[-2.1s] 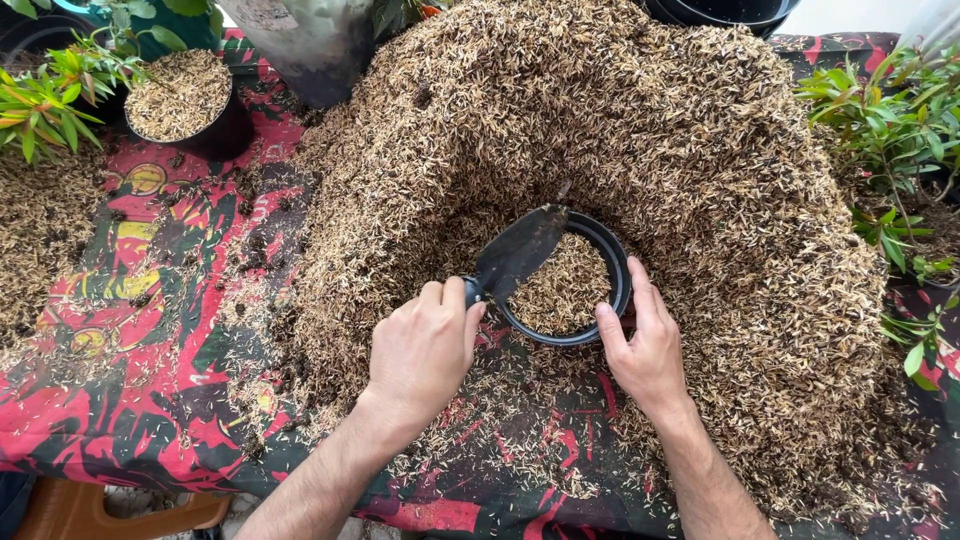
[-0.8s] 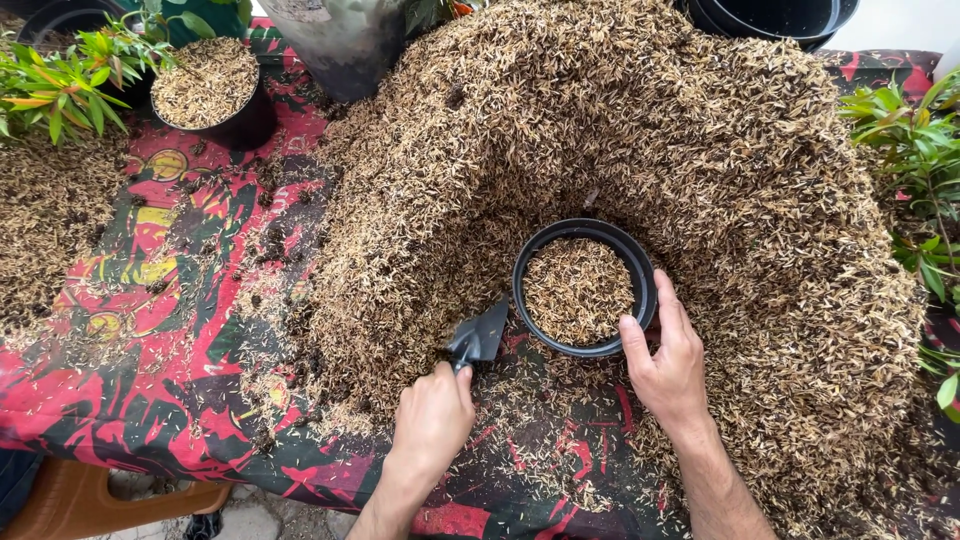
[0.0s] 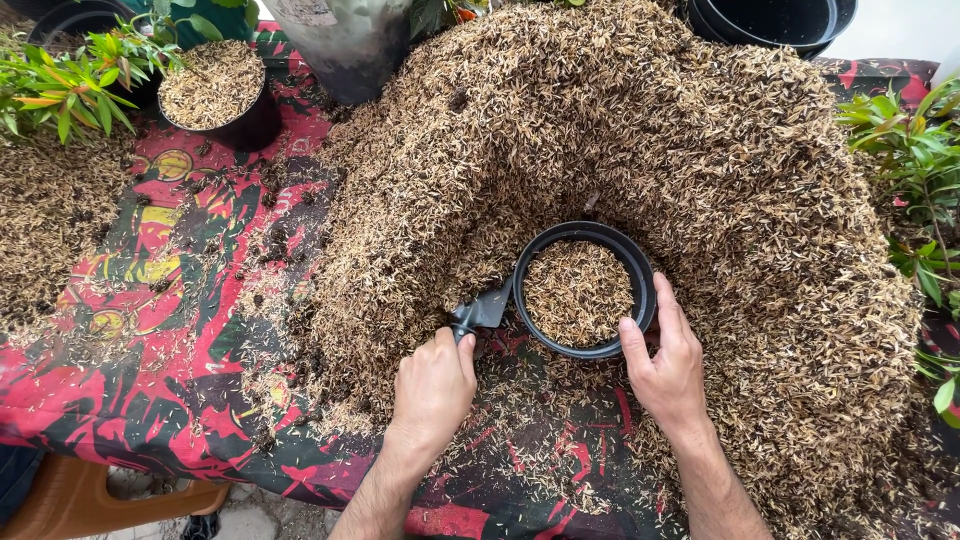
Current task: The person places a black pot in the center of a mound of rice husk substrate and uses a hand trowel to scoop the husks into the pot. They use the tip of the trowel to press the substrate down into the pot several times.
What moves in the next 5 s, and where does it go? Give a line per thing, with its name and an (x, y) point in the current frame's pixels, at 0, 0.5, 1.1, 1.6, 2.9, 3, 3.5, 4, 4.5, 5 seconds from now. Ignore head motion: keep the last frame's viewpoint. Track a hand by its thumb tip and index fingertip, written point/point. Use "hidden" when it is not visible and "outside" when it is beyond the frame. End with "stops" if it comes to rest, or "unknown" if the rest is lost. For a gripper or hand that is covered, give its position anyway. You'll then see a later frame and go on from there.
black hand trowel: (478, 314) (479, 291) (526, 268) (506, 232) (341, 154) (340, 154) (340, 162) (336, 155) (329, 148) (347, 143)
left hand: (468, 337)/(458, 349) (465, 322)/(452, 332) (507, 311)/(482, 301) (479, 299)/(455, 269) (338, 186)/(330, 191) (338, 186)/(328, 191) (344, 197)/(343, 201) (339, 188)/(343, 199) (331, 183)/(336, 193) (346, 179)/(343, 203)

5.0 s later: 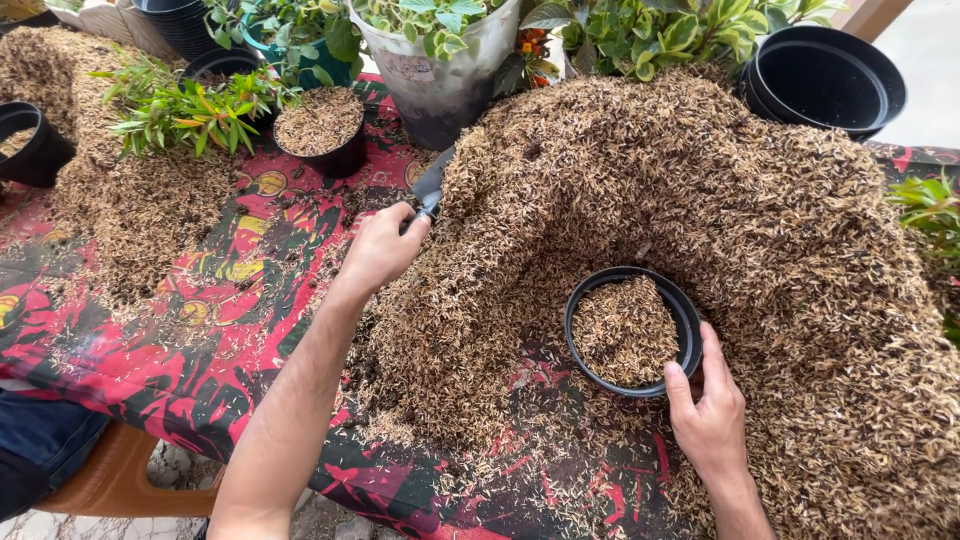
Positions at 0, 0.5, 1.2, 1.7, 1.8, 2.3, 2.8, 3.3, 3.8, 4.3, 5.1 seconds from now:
black hand trowel: (430, 187) (484, 193) (576, 286) (588, 309) (587, 309) (602, 303) (365, 191) (372, 231) (386, 241) (388, 236) (421, 214)
left hand: (425, 218)/(418, 239) (466, 235)/(456, 255) (548, 326)/(540, 331) (561, 351)/(541, 346) (561, 351)/(544, 349) (562, 341)/(546, 317) (356, 240)/(340, 244) (358, 260)/(353, 267) (382, 269)/(380, 281) (386, 260)/(389, 274) (413, 244)/(412, 261)

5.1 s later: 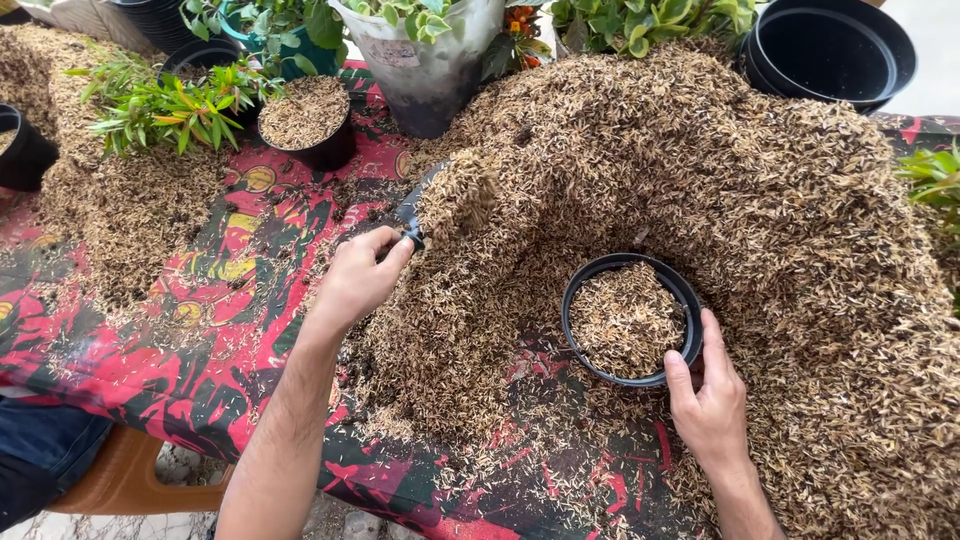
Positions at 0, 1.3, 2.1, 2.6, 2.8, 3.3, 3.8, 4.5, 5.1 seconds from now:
black hand trowel: (415, 210) (576, 270) (603, 285) (410, 231) (306, 264) (321, 323) (359, 293) (359, 271) (380, 243)
left hand: (408, 242)/(408, 259) (553, 312)/(542, 311) (567, 334)/(551, 312) (389, 296)/(371, 275) (297, 312)/(287, 317) (313, 365)/(312, 377) (361, 327)/(357, 335) (356, 307)/(357, 315) (370, 287)/(370, 298)

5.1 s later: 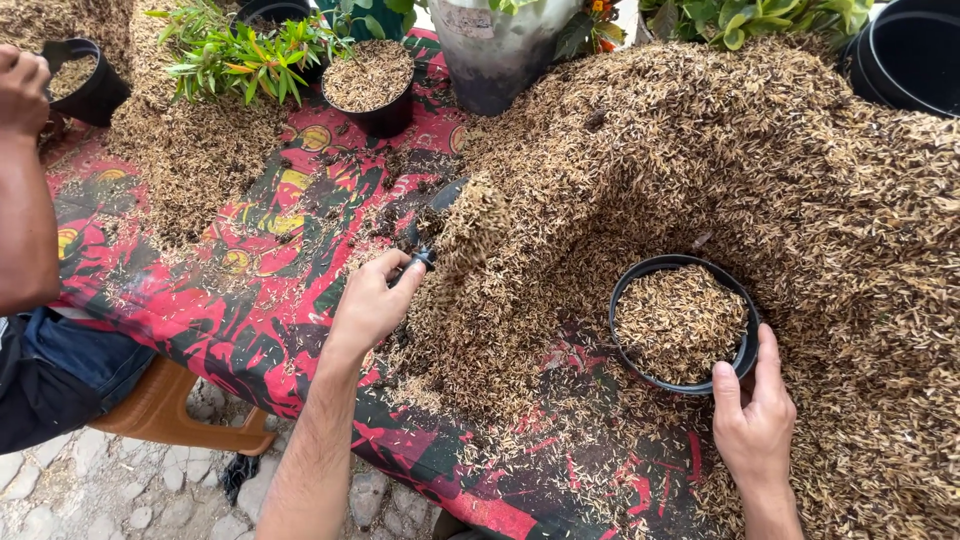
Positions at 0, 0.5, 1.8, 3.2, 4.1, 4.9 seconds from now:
black hand trowel: (435, 225) (490, 210) (654, 265) (829, 345) (775, 336) (740, 388)
black plastic pot with rice husks: (682, 324) (678, 323) (677, 324) (685, 326) (681, 326) (692, 341)
left hand: (420, 268)/(417, 279) (460, 258)/(461, 269) (612, 304)/(594, 282) (616, 327)/(615, 318) (616, 319)/(625, 311) (631, 340)/(622, 328)
right hand: (725, 367)/(770, 327) (720, 367)/(764, 327) (717, 368)/(756, 328) (918, 321)/(882, 339) (826, 290)/(798, 332) (751, 350)/(745, 405)

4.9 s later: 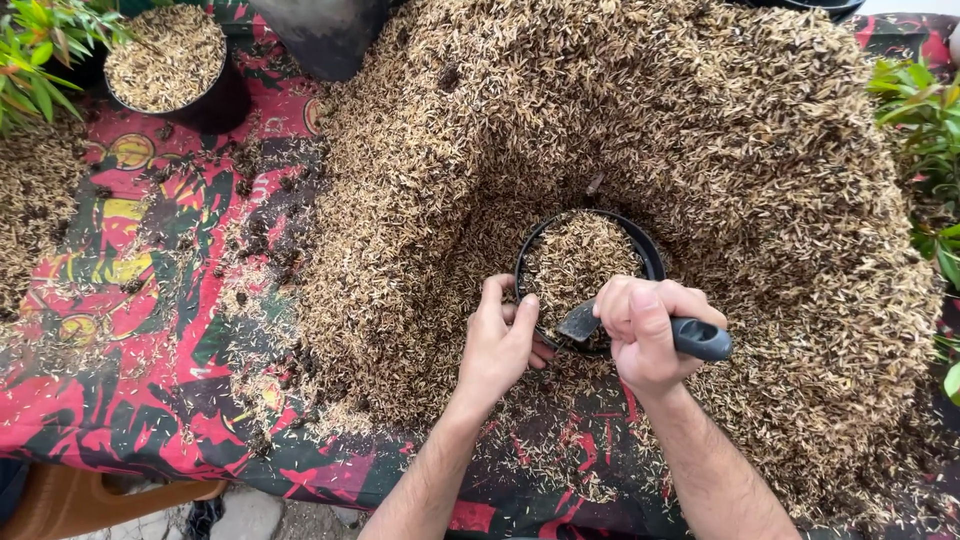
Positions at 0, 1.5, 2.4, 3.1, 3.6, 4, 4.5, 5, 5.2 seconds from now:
black hand trowel: (630, 327) (655, 284) (604, 313) (609, 331) (637, 312) (640, 329) (625, 324) (671, 328) (646, 333)
left hand: (529, 296)/(521, 283) (512, 287)/(514, 289) (514, 287)/(517, 293) (517, 291)/(518, 306) (516, 288)/(518, 296) (514, 301)/(522, 313) (517, 289)/(519, 306) (527, 306)/(531, 319) (526, 293)/(529, 306)
right hand: (633, 287)/(638, 342) (701, 230)/(696, 281) (605, 267)/(604, 319) (607, 285)/(614, 341) (661, 263)/(660, 314) (641, 281)/(646, 339) (615, 280)/(626, 327) (700, 284)/(697, 340) (640, 294)/(649, 345)

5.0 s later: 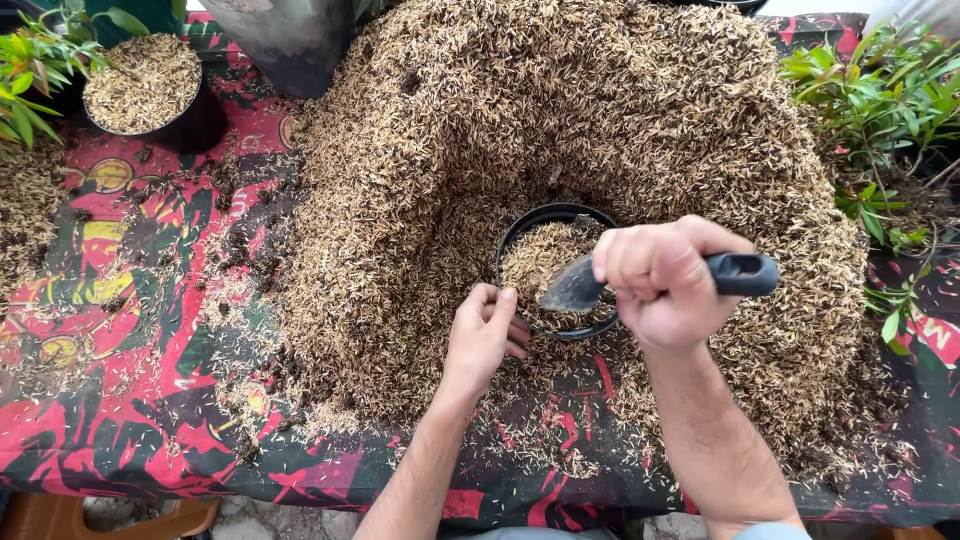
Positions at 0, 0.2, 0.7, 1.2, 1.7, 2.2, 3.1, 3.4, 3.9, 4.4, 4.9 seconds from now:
black hand trowel: (630, 280) (610, 290) (601, 292) (637, 304) (605, 312) (647, 297) (611, 292) (655, 299) (613, 326) (664, 302) (625, 325)
black plastic pot with rice husks: (561, 270) (567, 276) (571, 280) (566, 276) (575, 291) (569, 282) (573, 285) (581, 291) (586, 306) (589, 294) (594, 315)
left hand: (504, 289)/(510, 303) (503, 276)/(507, 291) (507, 277)/(513, 295) (510, 303)/(520, 314) (512, 283)/(514, 301) (509, 305)/(519, 317) (511, 265)/(517, 280) (518, 302)/(523, 315) (515, 296)/(524, 314) (522, 299)/(531, 314) (530, 304)/(535, 321)
right hand: (652, 236)/(655, 290) (601, 253)/(614, 303) (588, 254)/(600, 301) (646, 274)/(652, 325) (597, 279)/(603, 323) (657, 246)/(663, 298) (622, 249)/(623, 295) (673, 253)/(673, 304) (600, 291)/(612, 341) (690, 260)/(699, 308) (625, 288)/(634, 334)

